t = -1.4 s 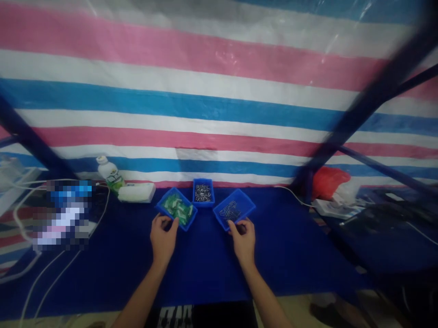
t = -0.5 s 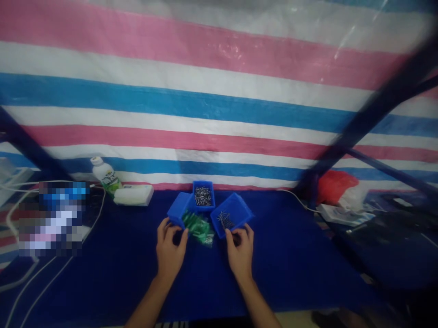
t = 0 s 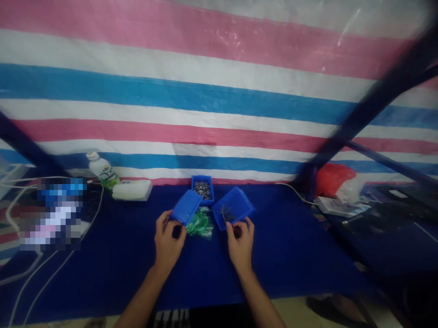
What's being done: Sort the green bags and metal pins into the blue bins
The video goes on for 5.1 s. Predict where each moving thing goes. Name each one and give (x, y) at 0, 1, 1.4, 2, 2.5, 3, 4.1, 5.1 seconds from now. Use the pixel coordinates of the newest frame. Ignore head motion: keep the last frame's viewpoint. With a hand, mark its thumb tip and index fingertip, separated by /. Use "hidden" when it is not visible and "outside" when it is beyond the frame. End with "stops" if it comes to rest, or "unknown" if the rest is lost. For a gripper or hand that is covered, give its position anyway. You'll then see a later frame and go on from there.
blue plastic bin: (186, 208) (167, 185) (176, 182) (179, 187) (179, 191) stops
blue plastic bin: (233, 209) (233, 207) (233, 207) (234, 206) (232, 209) (229, 209) (218, 208) (224, 190)
bunch of small green bags: (200, 224) (187, 227) (187, 227) (187, 227) (187, 227) (191, 228) (184, 224) (177, 234)
bunch of dark hex keys: (226, 214) (226, 213) (226, 214) (226, 213) (224, 215) (222, 214) (214, 224) (216, 224)
left hand: (182, 224)/(181, 224) (163, 191)/(155, 189) (170, 185)/(164, 180) (171, 184)/(169, 183) (165, 197)/(165, 196) (177, 237)/(176, 219) (190, 252)/(184, 224) (189, 249)/(184, 224)
right hand: (228, 224)/(231, 226) (228, 224)/(231, 227) (229, 224)/(231, 226) (229, 223)/(232, 225) (226, 225)/(231, 225) (221, 228)/(227, 226) (224, 229)/(226, 228) (235, 190)/(236, 189)

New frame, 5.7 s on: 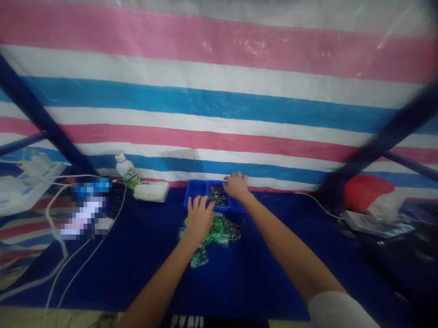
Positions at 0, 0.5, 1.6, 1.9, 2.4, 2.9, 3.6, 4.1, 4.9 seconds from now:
blue plastic bin: (218, 195) (220, 188) (274, 233) (268, 231) (242, 223) (225, 220) (228, 219) (231, 217) (253, 219)
bunch of silver metal pins: (218, 196) (220, 188) (270, 233) (262, 231) (234, 229) (216, 228) (215, 229) (212, 230) (224, 231)
left hand: (211, 212)/(215, 204) (211, 201)/(217, 199) (234, 238)/(224, 218) (234, 246)/(225, 221) (202, 261)/(196, 226) (208, 258)/(198, 220) (209, 256)/(199, 220) unknown
right hand: (225, 183)/(226, 181) (227, 172)/(228, 172) (282, 231)/(291, 229) (275, 231)/(288, 228) (245, 227)/(263, 217) (220, 230)/(242, 214) (221, 232)/(242, 213) (224, 231)/(245, 212) (243, 236)/(267, 218)

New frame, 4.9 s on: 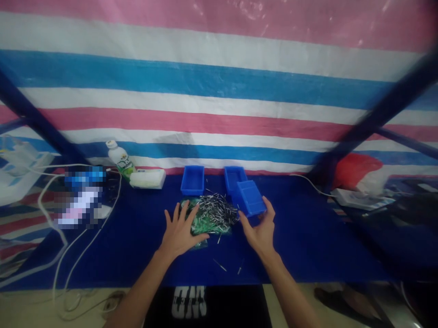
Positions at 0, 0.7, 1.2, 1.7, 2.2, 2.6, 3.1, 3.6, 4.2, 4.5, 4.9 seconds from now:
blue plastic bin: (249, 198) (266, 204) (277, 206) (281, 204) (288, 203) (295, 201) (247, 168) (218, 169) (216, 175) (216, 179) (216, 181)
bunch of silver metal pins: (216, 210) (216, 210) (216, 210) (216, 210) (216, 210) (229, 212) (231, 211) (230, 210) (216, 210) stops
left hand: (207, 234)/(198, 205) (270, 318)/(271, 276) (276, 297)/(266, 252) (259, 293)/(250, 247) (227, 189)/(222, 179) (222, 191)/(215, 185) (221, 201)/(220, 197) (229, 203)/(222, 196) (230, 205)/(229, 196) (203, 192)/(203, 184) (199, 193)/(202, 188)
right hand: (239, 214)/(262, 197) (257, 218)/(278, 203) (265, 219)/(292, 206) (270, 215)/(301, 206) (289, 209)/(318, 203) (302, 209)/(329, 202) (261, 155)/(265, 147) (227, 154)/(223, 147) (219, 160)/(220, 159) (223, 165)/(226, 161) (240, 182)/(241, 179)

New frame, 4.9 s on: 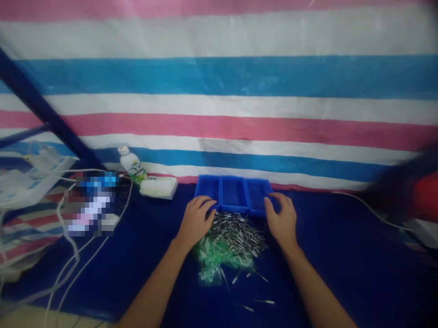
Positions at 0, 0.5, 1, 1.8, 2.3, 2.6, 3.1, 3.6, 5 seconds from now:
single metal pin: hidden hidden hidden hidden (228, 222) (233, 221) (251, 213) (250, 203) (236, 195)
left hand: (213, 210)/(217, 204) (215, 217)/(220, 211) (217, 223)/(223, 221) (224, 227)/(224, 228) (223, 221)/(223, 223) (214, 213)/(218, 221) (205, 206)/(211, 213) (219, 219)/(218, 205) (228, 237)/(224, 236)
right hand: (265, 200)/(267, 196) (228, 243)/(225, 233) (225, 239)/(220, 240) (231, 227)/(227, 225) (229, 226)/(227, 225) (241, 220)/(239, 217) (258, 207)/(262, 218) (256, 206)/(258, 211) (236, 232)/(226, 228)

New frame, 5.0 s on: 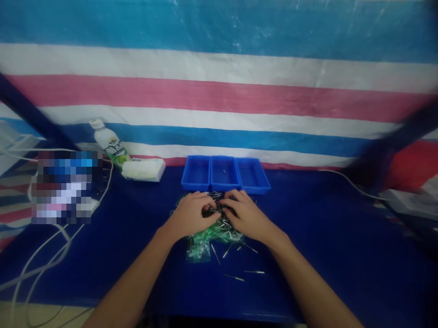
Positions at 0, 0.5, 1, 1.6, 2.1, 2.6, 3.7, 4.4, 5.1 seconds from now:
small green bag: hidden hidden hidden hidden (187, 205) (216, 191) (197, 175) stops
left hand: (217, 213)/(214, 212) (215, 212)/(213, 217) (205, 191)/(211, 196) (184, 181)/(185, 186) (171, 208)/(177, 208) (219, 195)/(213, 200) (180, 182)/(186, 172) (188, 183)/(196, 179) (207, 192)/(206, 195)
right hand: (226, 207)/(216, 204) (223, 212)/(219, 213) (237, 186)/(243, 204) (201, 236)/(196, 222) (201, 213)/(194, 214) (225, 187)/(220, 184) (179, 237)/(181, 224) (214, 190)/(207, 190) (213, 191)/(211, 194)

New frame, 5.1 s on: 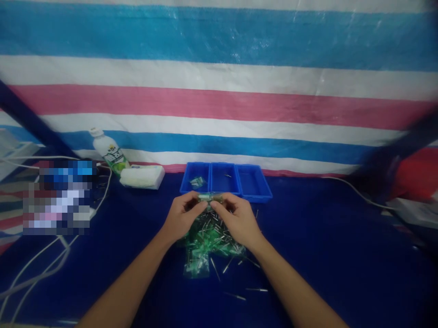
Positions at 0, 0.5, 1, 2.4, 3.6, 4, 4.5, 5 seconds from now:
small green bag: (207, 200) (196, 183) stops
small green bag: hidden hidden (183, 209) (177, 201) (196, 212) (196, 208) hidden hidden
left hand: (207, 202)/(205, 205) (187, 190)/(193, 178) (176, 199)/(171, 202) (175, 203)/(178, 193) (193, 208)/(185, 211) (190, 206)/(188, 210) (192, 211)/(194, 205) (192, 211)/(198, 206)
right hand: (213, 202)/(211, 204) (211, 203)/(210, 197) (196, 231)/(194, 224) (197, 223)/(194, 213) (202, 220)/(198, 207) (202, 222)/(195, 212) (191, 228)/(190, 214) (194, 227)/(193, 216)

